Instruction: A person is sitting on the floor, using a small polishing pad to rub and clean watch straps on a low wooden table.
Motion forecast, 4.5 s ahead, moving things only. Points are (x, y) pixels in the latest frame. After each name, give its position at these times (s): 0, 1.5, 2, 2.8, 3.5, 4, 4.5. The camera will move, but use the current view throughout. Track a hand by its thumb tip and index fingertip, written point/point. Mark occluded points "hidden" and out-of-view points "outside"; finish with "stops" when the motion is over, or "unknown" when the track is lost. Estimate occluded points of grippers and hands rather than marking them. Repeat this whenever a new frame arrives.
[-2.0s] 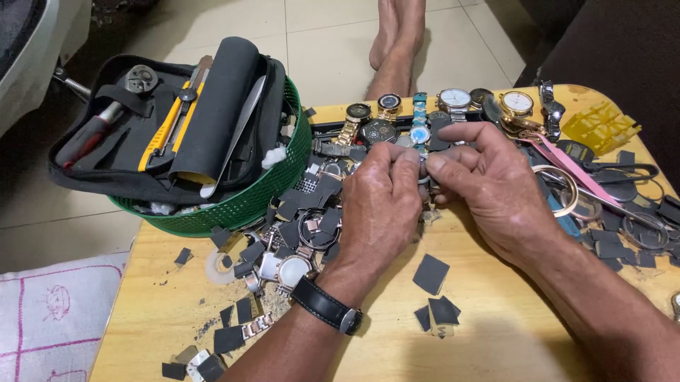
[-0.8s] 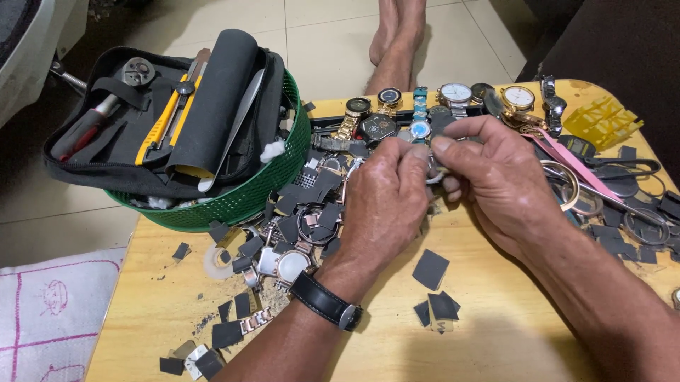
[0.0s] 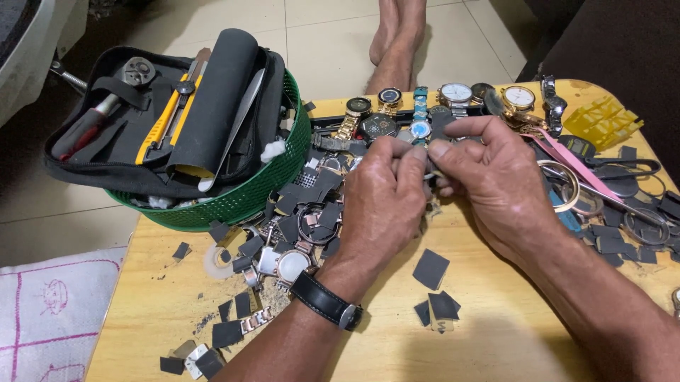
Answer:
small dark polishing pad: (432, 164) (436, 163) (430, 167) (443, 155) (439, 168) stops
left hand: (420, 157)/(419, 158) (420, 160)/(424, 166) (415, 154)/(417, 161) (424, 164)/(430, 177) (419, 163)/(426, 169) stops
right hand: (441, 154)/(447, 127) (443, 148)/(444, 131) (436, 156)/(443, 130) (450, 140)/(452, 131) (446, 151)/(442, 143) stops

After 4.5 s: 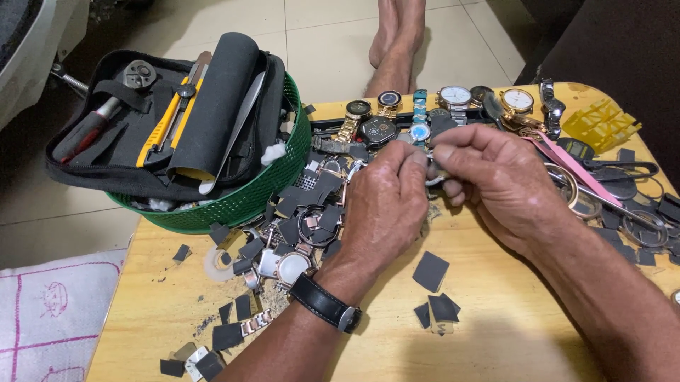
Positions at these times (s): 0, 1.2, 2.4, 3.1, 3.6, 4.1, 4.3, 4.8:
right hand: (447, 157)/(438, 144) (445, 157)/(443, 136) (441, 166)/(442, 136) (444, 154)/(446, 133) (437, 163)/(441, 135) (436, 166)/(440, 136) (447, 152)/(449, 135) (448, 155)/(445, 135)

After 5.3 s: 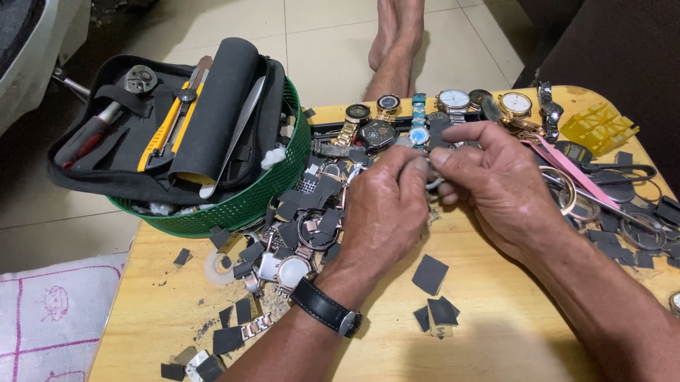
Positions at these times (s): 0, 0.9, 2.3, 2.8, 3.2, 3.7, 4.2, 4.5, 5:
left hand: (419, 167)/(429, 169) (414, 163)/(417, 166) (409, 161)/(416, 163) (417, 167)/(423, 174) (420, 163)/(430, 172) (418, 166)/(422, 169) (415, 166)/(422, 161) (408, 161)/(412, 157) (418, 166)/(418, 161)
right hand: (445, 160)/(446, 133) (439, 163)/(444, 133) (437, 165)/(441, 135) (445, 155)/(448, 134) (443, 157)/(437, 152) (448, 149)/(449, 137) (442, 158)/(448, 135) (435, 165)/(443, 138) (442, 156)/(450, 136)

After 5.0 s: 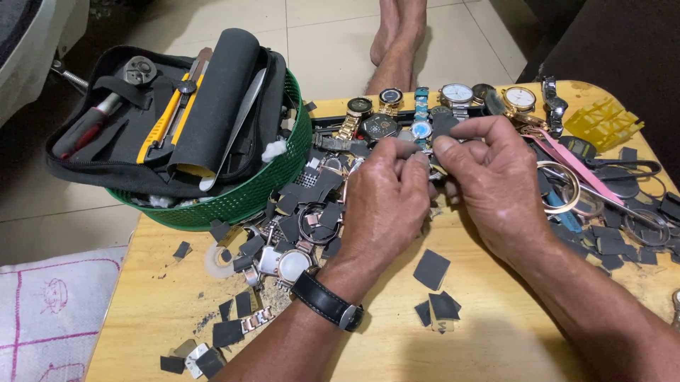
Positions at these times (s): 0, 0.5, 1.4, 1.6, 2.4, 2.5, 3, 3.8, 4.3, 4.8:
silver metal watch case: (432, 166) (419, 162) (418, 158) (418, 157) (418, 157) (423, 163) (418, 156) (418, 158) (418, 160) (432, 168)
small dark polishing pad: (439, 163) (427, 177) (430, 173) (431, 173) (432, 171) (435, 169) (433, 171) (433, 174) (434, 175) (440, 164)
left hand: (420, 162)/(419, 156) (410, 157)/(412, 153) (411, 159)/(413, 150) (410, 158)/(409, 149) (408, 155)/(409, 150) (414, 161)/(416, 151) (409, 155)/(411, 150) (406, 161)/(409, 152) (408, 162)/(410, 155) (420, 163)/(422, 159)
right hand: (444, 151)/(452, 131) (434, 162)/(444, 131) (439, 156)/(445, 137) (432, 159)/(439, 154) (434, 157)/(438, 152) (436, 155)/(440, 150) (436, 157)/(440, 151) (436, 159)/(435, 155) (441, 159)/(439, 153) (448, 149)/(451, 138)

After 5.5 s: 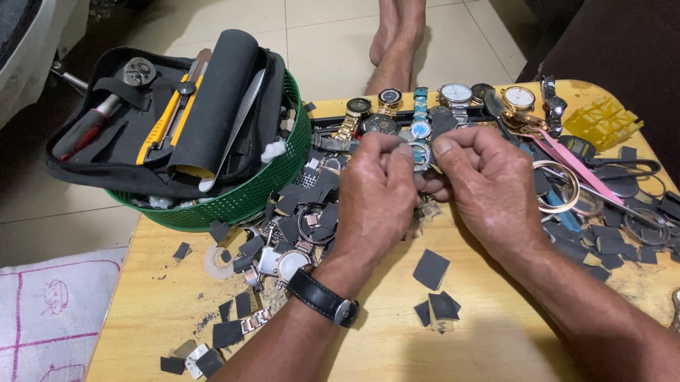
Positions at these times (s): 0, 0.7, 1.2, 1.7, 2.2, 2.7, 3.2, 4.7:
silver metal watch case: (419, 157) (436, 174) (432, 172) (423, 162) (420, 158) (416, 158) (426, 168) (430, 160)
left hand: (409, 156)/(408, 147) (424, 169)/(426, 161) (422, 169)/(423, 160) (415, 160)/(416, 153) (411, 159)/(410, 151) (405, 156)/(409, 152) (413, 163)/(420, 154) (421, 162)/(415, 152)
right hand: (438, 152)/(436, 151) (448, 151)/(452, 139) (448, 153)/(451, 139) (448, 151)/(450, 140) (444, 155)/(456, 133) (437, 159)/(453, 132) (438, 159)/(442, 136) (450, 154)/(457, 130)

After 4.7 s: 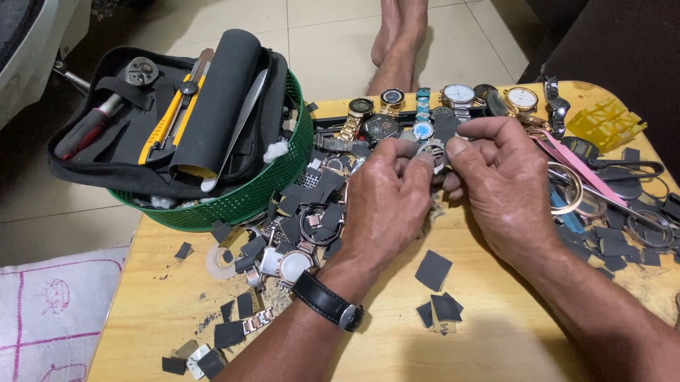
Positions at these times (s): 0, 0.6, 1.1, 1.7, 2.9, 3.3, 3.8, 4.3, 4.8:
small dark polishing pad: (450, 159) (440, 162) (436, 165) (432, 166) (437, 167) (432, 168) stops
left hand: (425, 162)/(418, 152) (421, 161)/(424, 162) (417, 161)/(424, 166) (411, 158)/(417, 160) (417, 158)/(424, 166) (414, 158)/(418, 165) (410, 154)/(417, 158) (413, 158)/(419, 159) (414, 158)/(420, 163)
right hand: (454, 153)/(461, 130) (446, 155)/(453, 137) (440, 156)/(447, 141) (437, 157)/(438, 146) (441, 157)/(441, 148) (438, 161)/(436, 155) (434, 159)/(439, 154) (437, 157)/(446, 150) (437, 157)/(436, 154)

